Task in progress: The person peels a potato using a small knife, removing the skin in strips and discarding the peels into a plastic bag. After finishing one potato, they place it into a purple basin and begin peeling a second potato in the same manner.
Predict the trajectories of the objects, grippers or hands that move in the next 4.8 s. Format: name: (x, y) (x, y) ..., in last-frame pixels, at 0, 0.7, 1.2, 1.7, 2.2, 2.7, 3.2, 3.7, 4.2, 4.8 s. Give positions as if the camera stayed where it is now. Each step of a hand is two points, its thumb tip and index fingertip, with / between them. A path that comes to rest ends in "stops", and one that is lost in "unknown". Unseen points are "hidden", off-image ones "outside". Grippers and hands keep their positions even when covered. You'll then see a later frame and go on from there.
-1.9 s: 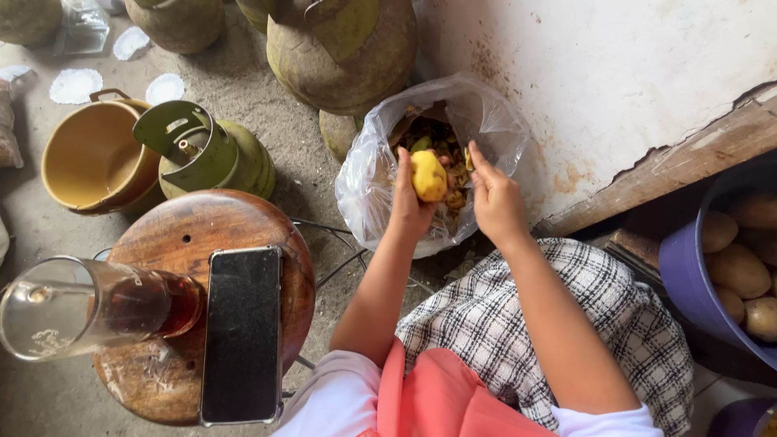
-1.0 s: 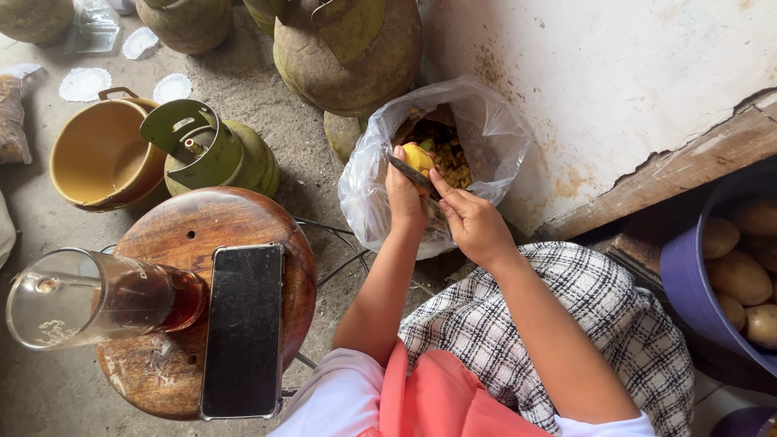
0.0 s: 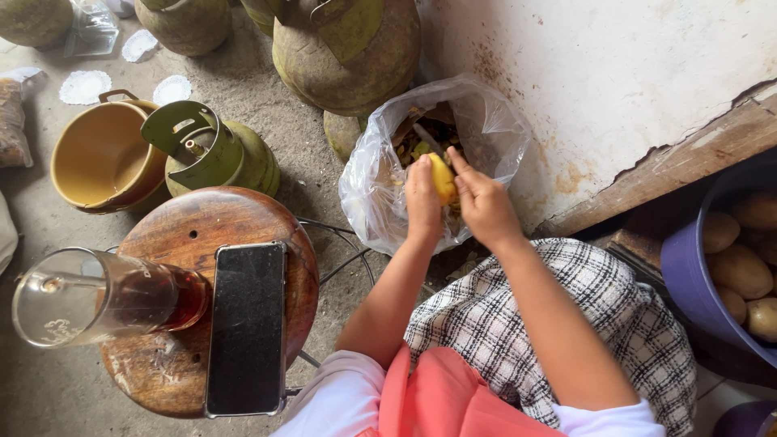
peeled yellow potato: (441, 178) (423, 170) (438, 178) (419, 171) (424, 169) (421, 173) (422, 171) (418, 166) (429, 176) (421, 169)
small knife with brown handle: (441, 152) (429, 180) (446, 142) (466, 151) (438, 165) (451, 154) (450, 150) (423, 183) (438, 157) (425, 181)
left hand: (420, 158)/(436, 159) (398, 153)/(422, 151) (417, 155)/(437, 157) (388, 152)/(426, 157) (396, 157)/(425, 148) (399, 148)/(434, 155) (396, 150)/(434, 159) (396, 148)/(423, 152) (414, 153)/(426, 157) (399, 155)/(412, 155)
right hand: (453, 177)/(446, 147) (447, 202)/(437, 168) (460, 174)/(459, 142) (471, 171)/(469, 135) (452, 189)/(443, 160) (464, 183)/(454, 157) (466, 185)/(460, 157) (442, 207)/(428, 172) (454, 187)/(448, 155) (446, 205)/(433, 171)

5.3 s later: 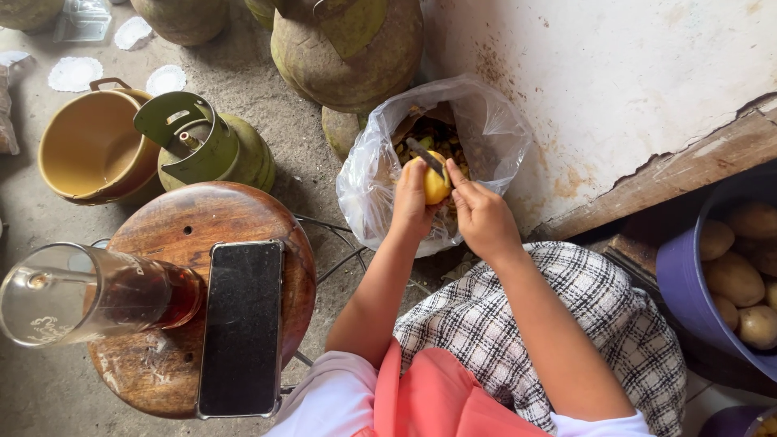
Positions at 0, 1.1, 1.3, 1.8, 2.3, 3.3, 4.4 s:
peeled yellow potato: (435, 177) (429, 178) (432, 183) (436, 179) (429, 169) (429, 171) (420, 169)
small knife with brown handle: (437, 168) (438, 168) (441, 165) (471, 152) (439, 168) (442, 169) (442, 154)
left hand: (419, 160)/(429, 160) (423, 161)/(426, 156) (427, 164)/(430, 162) (422, 165)/(430, 158) (414, 163)/(416, 149) (435, 176)/(416, 159) (397, 160)/(412, 148)
right hand: (453, 191)/(447, 159) (455, 194)/(449, 165) (453, 187)/(449, 161) (478, 172)/(478, 145) (449, 186)/(447, 151) (449, 190)/(448, 158) (457, 182)/(456, 150)

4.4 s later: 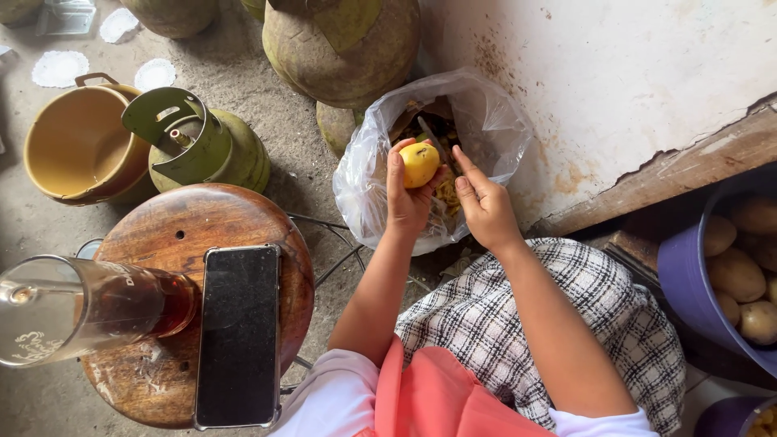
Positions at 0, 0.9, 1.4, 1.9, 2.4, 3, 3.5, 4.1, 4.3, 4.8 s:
peeled yellow potato: (418, 164) (425, 171) (438, 176) (434, 176) (435, 178) (441, 182) (439, 177) (432, 169) (428, 172) (420, 171)
small knife with brown handle: (441, 149) (442, 183) (456, 173) (457, 162) (453, 161) (453, 161) (453, 157) (459, 152) (485, 144) (443, 156)
left hand: (395, 155)/(410, 142) (402, 149)/(421, 152) (423, 156)/(437, 159) (413, 150)/(428, 160) (416, 149)/(432, 161) (422, 154)/(437, 165) (431, 151)/(438, 159) (429, 154)/(425, 153) (406, 148)/(421, 156) (392, 148)/(422, 153)
right hand: (456, 178)/(456, 145) (452, 201)/(448, 164) (462, 191)/(463, 156) (469, 184)/(465, 183) (461, 184)/(464, 195) (460, 185)/(466, 194) (455, 174)/(463, 196) (461, 165)/(463, 190) (476, 155)/(467, 170) (462, 175)/(453, 165)

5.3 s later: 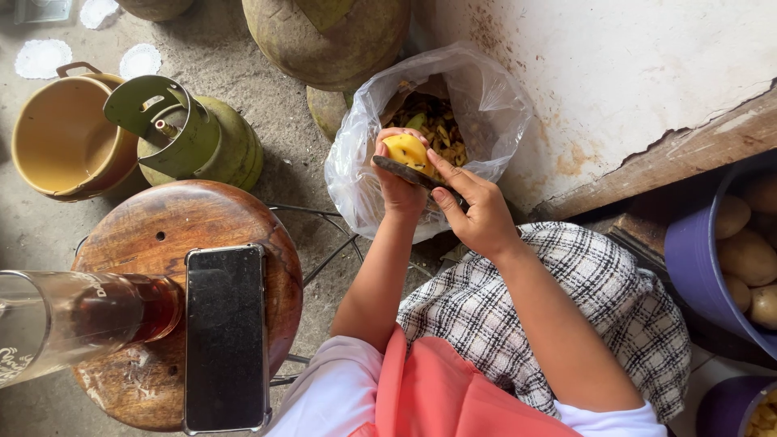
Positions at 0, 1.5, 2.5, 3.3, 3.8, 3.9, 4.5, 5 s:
peeled yellow potato: (407, 155) (422, 160) (401, 144) (401, 155) (400, 153) (400, 153) (404, 154) (407, 158)
small knife with brown handle: (422, 180) (448, 162) (426, 162) (429, 176) (426, 171) (426, 170) (432, 162) (440, 168)
left hand: (378, 147)/(402, 138) (392, 152)/(410, 146) (360, 134)/(386, 125) (367, 131)/(389, 132) (368, 135)/(389, 136) (368, 135)/(390, 137) (374, 137)/(393, 142) (377, 137)/(398, 139)
right hand: (433, 191)/(429, 152) (447, 167)/(443, 144) (447, 183)/(435, 155) (448, 192)/(434, 168) (443, 189)/(432, 168) (443, 189)/(433, 168) (455, 186)/(438, 159) (456, 180)/(445, 156)

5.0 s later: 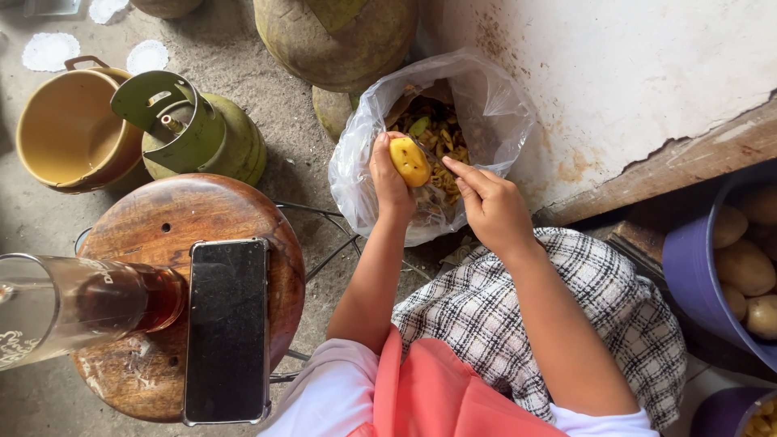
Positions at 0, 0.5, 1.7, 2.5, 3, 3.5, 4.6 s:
peeled yellow potato: (409, 160) (403, 159) (409, 155) (411, 159) (415, 164) (414, 154) (426, 177)
small knife with brown handle: (442, 170) (431, 179) (444, 174) (438, 169) (440, 171) (444, 171) (490, 135)
left hand: (380, 138)/(401, 141) (375, 136)/(396, 136) (384, 131)/(399, 140) (387, 132)/(402, 140) (396, 132)/(411, 140) (392, 126)/(407, 137) (414, 138)/(439, 156)
right hand: (458, 182)/(447, 158) (455, 197)/(438, 173) (458, 188)/(445, 166) (464, 191)/(444, 158) (463, 192)/(447, 161) (458, 184)/(444, 165) (464, 166)/(471, 143)

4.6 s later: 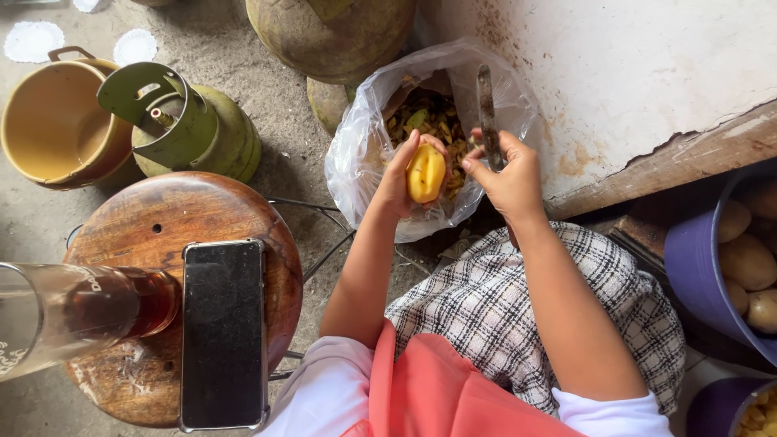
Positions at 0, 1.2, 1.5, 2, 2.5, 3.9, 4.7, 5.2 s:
peeled yellow potato: (425, 172) (380, 142) (384, 141) (406, 147) (418, 159) (417, 138) (425, 147) (430, 149)
small knife with brown handle: (490, 129) (419, 171) (421, 164) (427, 161) (431, 177) (503, 121) (437, 171) (438, 160)
left hand: (413, 132)/(439, 151) (345, 126)/(362, 122) (349, 124)/(364, 122) (376, 117)/(401, 123) (405, 124)/(426, 135) (391, 136)/(401, 120) (398, 127)/(432, 132) (412, 131)/(432, 138)
right hand: (464, 161)/(471, 138) (451, 195)/(425, 166) (451, 193)/(427, 163) (447, 185)/(432, 158) (441, 191)/(435, 150) (475, 142)/(476, 143) (444, 183)/(438, 148) (451, 180)/(444, 149)

